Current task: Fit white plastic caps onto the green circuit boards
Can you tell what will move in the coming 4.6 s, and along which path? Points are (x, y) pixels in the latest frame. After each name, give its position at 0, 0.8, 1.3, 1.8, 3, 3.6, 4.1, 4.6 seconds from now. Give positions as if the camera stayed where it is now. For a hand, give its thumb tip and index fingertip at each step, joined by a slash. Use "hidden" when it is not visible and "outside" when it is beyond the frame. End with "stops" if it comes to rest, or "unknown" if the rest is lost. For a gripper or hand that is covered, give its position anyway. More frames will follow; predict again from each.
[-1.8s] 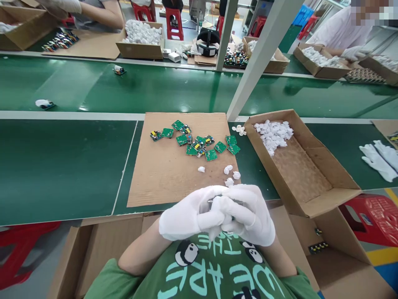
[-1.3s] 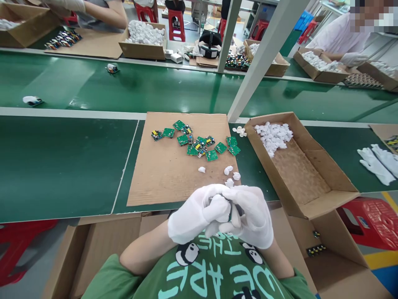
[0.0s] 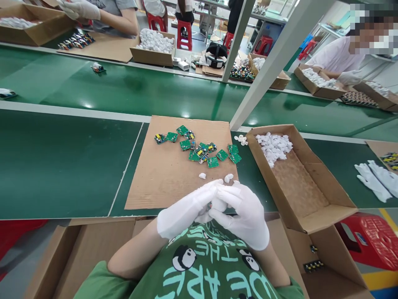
green circuit board: (215, 208) (220, 204) (188, 146) (220, 113) stops
white plastic cap: (218, 203) (222, 202) (194, 145) (220, 109) stops
green circuit board: (185, 145) (185, 145) (185, 145) (187, 144) (225, 193) (248, 207) (248, 214) (244, 211)
white plastic cap: (229, 178) (229, 178) (229, 178) (229, 178) (247, 198) (261, 206) (261, 211) (254, 216)
left hand: (222, 197)/(230, 186) (229, 206)/(234, 182) (190, 161)/(191, 153) (185, 153)/(187, 143) (221, 187)/(228, 179) (240, 218)/(245, 189) (233, 219)/(244, 204) (223, 220)/(225, 184)
right hand: (216, 202)/(214, 197) (219, 223)/(223, 194) (198, 152)/(192, 147) (213, 134)/(213, 127) (240, 204)/(250, 203) (249, 216)/(254, 203) (254, 216)/(259, 204) (241, 213)/(257, 201)

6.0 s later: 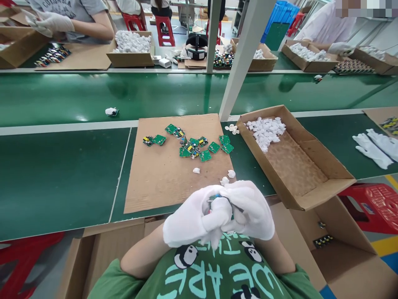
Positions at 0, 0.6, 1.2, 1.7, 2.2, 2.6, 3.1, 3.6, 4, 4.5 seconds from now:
green circuit board: (220, 205) (220, 207) (217, 205) (214, 206) (216, 205) (214, 214) (222, 212) (218, 208) (222, 209) (208, 204)
white plastic cap: (221, 208) (226, 210) (219, 203) (217, 205) (217, 209) (216, 210) (218, 209) (220, 205) (217, 205) (211, 201)
left hand: (234, 211)/(232, 214) (223, 200)/(236, 203) (235, 215)/(230, 216) (225, 220)/(231, 217) (226, 204)/(225, 221) (219, 188)/(221, 217) (230, 207)/(231, 223) (231, 207)/(241, 217) (230, 206)/(235, 221) (212, 185)/(224, 211)
right hand: (220, 227)/(226, 197) (228, 229)/(221, 198) (219, 215)/(224, 196) (212, 221)/(215, 196) (214, 228)/(215, 195) (221, 230)/(218, 205) unknown

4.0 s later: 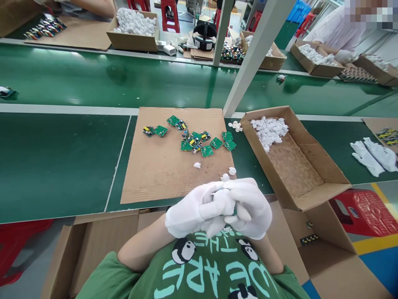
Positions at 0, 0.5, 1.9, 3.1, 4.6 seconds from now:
green circuit board: hidden (201, 195) (119, 89) stops
white plastic cap: hidden (203, 193) (116, 84) stops
green circuit board: (185, 134) (185, 134) (186, 133) (224, 185) (230, 187)
white plastic cap: (232, 171) (232, 171) (232, 170) (234, 188) (237, 184)
left hand: (238, 203)/(241, 218) (218, 180)/(228, 207) (185, 138)/(189, 129) (216, 177)/(225, 175) (216, 196)/(218, 180)
right hand: (227, 216)/(231, 191) (219, 206)/(218, 186) (233, 172)/(230, 168) (226, 187)/(227, 181) (225, 193)/(232, 184)

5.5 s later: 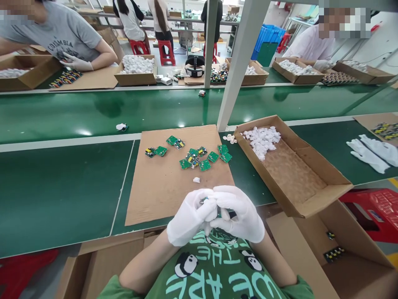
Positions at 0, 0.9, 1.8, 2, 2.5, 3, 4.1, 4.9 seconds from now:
green circuit board: (216, 209) (201, 214) (204, 215) (204, 215) (197, 210) (184, 210) (183, 206) (163, 198)
white plastic cap: (212, 205) (205, 211) (205, 215) (205, 213) (206, 208) (197, 213) (195, 207) (188, 193)
left hand: (219, 199)/(217, 212) (217, 225)/(222, 224) (219, 200)/(219, 216) (220, 201)/(221, 220) (224, 216)/(229, 221) (218, 215)/(227, 226) (216, 214)/(219, 221) (190, 169)/(208, 192)
right hand: (213, 222)/(215, 202) (211, 226)/(207, 206) (217, 235)/(215, 203) (217, 235)/(215, 197) (219, 228)/(213, 200) (217, 234)/(213, 198) (208, 224)/(210, 197) (204, 202)/(198, 183)

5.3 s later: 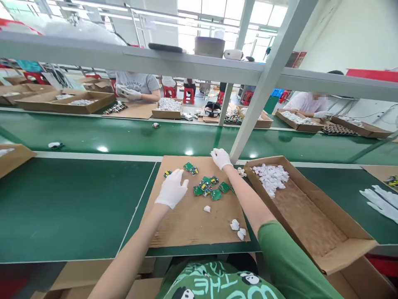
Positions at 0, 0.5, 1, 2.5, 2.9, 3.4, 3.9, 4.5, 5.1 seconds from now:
white plastic cap: (217, 178) (217, 155) stops
green circuit board: (183, 175) (185, 175) (230, 211) (243, 229) (239, 225) (234, 230) (238, 243) (236, 244) (241, 248)
white plastic cap: (234, 224) (236, 225) (245, 223) (247, 236) (239, 227) (235, 239) (237, 245) (239, 248) (244, 259)
left hand: (188, 181)/(187, 173) (188, 178)/(188, 172) (227, 209)/(228, 201) (237, 247)/(238, 217) (238, 241)/(232, 217) (237, 232)/(241, 236) (252, 262)/(245, 258) (251, 257)/(247, 265) (254, 249)/(247, 274)
right hand: (209, 151)/(210, 148) (235, 218)/(234, 207) (243, 232)/(241, 218) (247, 234)/(246, 228) (239, 235)/(244, 224) (234, 245)/(238, 234) (228, 264)/(237, 238) (238, 277)/(241, 261) (252, 272)/(258, 249)

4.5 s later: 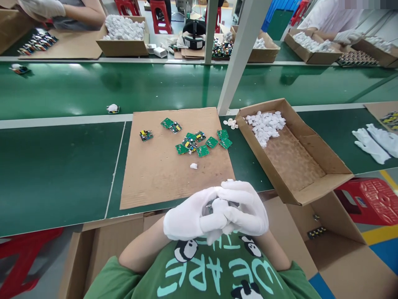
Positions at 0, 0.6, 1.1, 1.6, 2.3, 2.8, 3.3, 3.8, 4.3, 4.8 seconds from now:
green circuit board: (214, 208) (218, 216) (213, 215) (211, 213) (209, 218) (211, 214) (216, 214) (210, 206) (212, 204) (196, 186)
white plastic cap: (220, 206) (223, 218) (219, 213) (216, 211) (218, 220) (218, 215) (212, 212) (209, 205) (208, 201) (194, 182)
left hand: (231, 217)/(227, 222) (233, 215)/(225, 234) (218, 191)/(229, 218) (224, 225)/(222, 225) (221, 236)/(222, 238) (229, 223)/(231, 233) unknown
right hand: (217, 231)/(220, 220) (232, 225)/(239, 211) (227, 228)/(222, 201) (220, 210)/(214, 201) (219, 245)/(208, 208) (219, 236)/(217, 203) (216, 228)/(211, 201) (212, 217)/(209, 192) (210, 223)/(209, 187) (197, 189)/(187, 176)

